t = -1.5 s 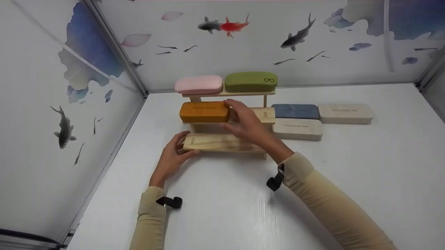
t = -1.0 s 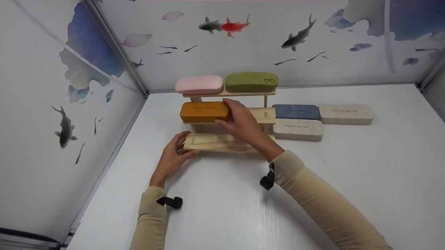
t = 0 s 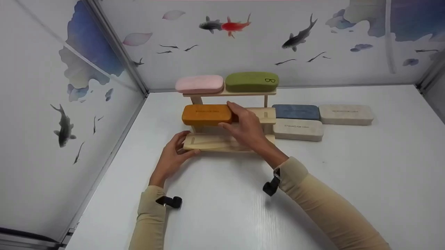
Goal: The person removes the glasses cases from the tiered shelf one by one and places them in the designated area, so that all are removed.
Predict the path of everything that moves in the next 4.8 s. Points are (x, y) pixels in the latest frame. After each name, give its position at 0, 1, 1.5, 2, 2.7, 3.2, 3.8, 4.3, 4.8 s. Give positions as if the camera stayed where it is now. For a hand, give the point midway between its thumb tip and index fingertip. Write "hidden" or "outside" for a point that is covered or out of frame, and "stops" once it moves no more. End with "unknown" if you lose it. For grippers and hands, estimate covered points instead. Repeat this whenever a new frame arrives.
orange glasses case: (207, 115) (229, 115) (251, 115) (265, 112) (285, 119) (306, 117) (326, 122) (337, 123) (349, 126)
right hand: (227, 114) (251, 118) (274, 117) (287, 115) (307, 120) (328, 120) (348, 124) (359, 127) (371, 128)

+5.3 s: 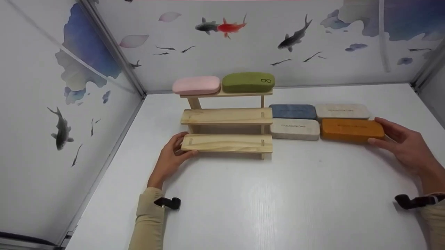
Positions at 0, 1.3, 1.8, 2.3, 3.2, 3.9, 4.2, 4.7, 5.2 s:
right hand: (372, 129) (366, 127) (364, 124) (357, 118) (320, 117) (288, 114) (283, 107) (276, 96) (273, 87)

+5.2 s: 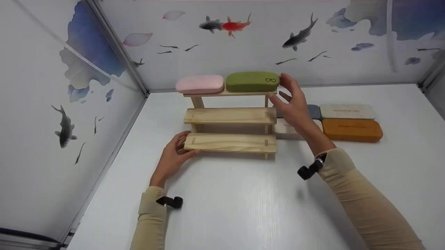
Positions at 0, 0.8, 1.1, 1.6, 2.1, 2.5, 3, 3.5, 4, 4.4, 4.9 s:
green glasses case: (252, 81) (253, 81) (252, 82) (254, 83) (262, 85) (272, 90) (285, 99) (298, 107) (309, 121) (312, 131) (307, 137)
right hand: (278, 86) (275, 83) (274, 83) (275, 84) (284, 87) (293, 93) (308, 102) (322, 111) (333, 124) (335, 130) (331, 135)

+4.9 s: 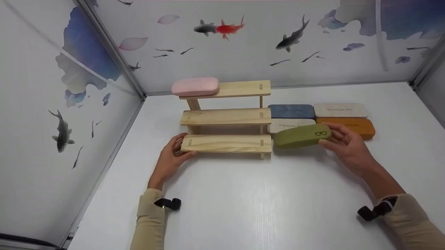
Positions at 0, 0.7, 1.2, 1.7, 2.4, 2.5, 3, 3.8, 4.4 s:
green glasses case: (302, 136) (293, 146) (294, 148) (296, 147) (294, 146) (294, 147) (297, 144) stops
right hand: (324, 134) (314, 145) (314, 150) (315, 149) (314, 148) (314, 148) (318, 138) (300, 128) (275, 120)

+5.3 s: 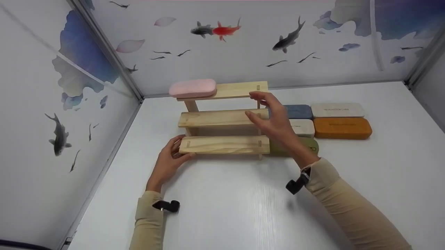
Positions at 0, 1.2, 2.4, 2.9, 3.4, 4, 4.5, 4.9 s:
pink glasses case: (193, 88) (193, 88) (191, 88) (192, 86) (195, 87) (198, 92) (203, 92) (214, 91)
right hand: (251, 105) (225, 93) (209, 89) (208, 89) (211, 91) (213, 94) (220, 96) (233, 94)

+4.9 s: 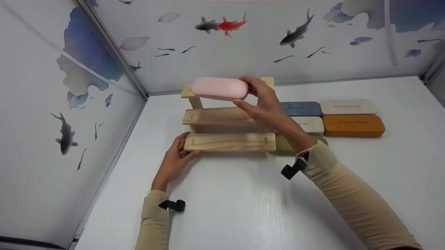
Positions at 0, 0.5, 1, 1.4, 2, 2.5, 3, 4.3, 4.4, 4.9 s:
pink glasses case: (220, 88) (243, 89) (265, 97) (279, 102) (297, 106) (307, 113) (316, 118) (350, 138) (354, 138) (365, 142)
right hand: (239, 92) (266, 94) (287, 101) (301, 105) (320, 111) (330, 118) (340, 123) (372, 140) (374, 139) (386, 143)

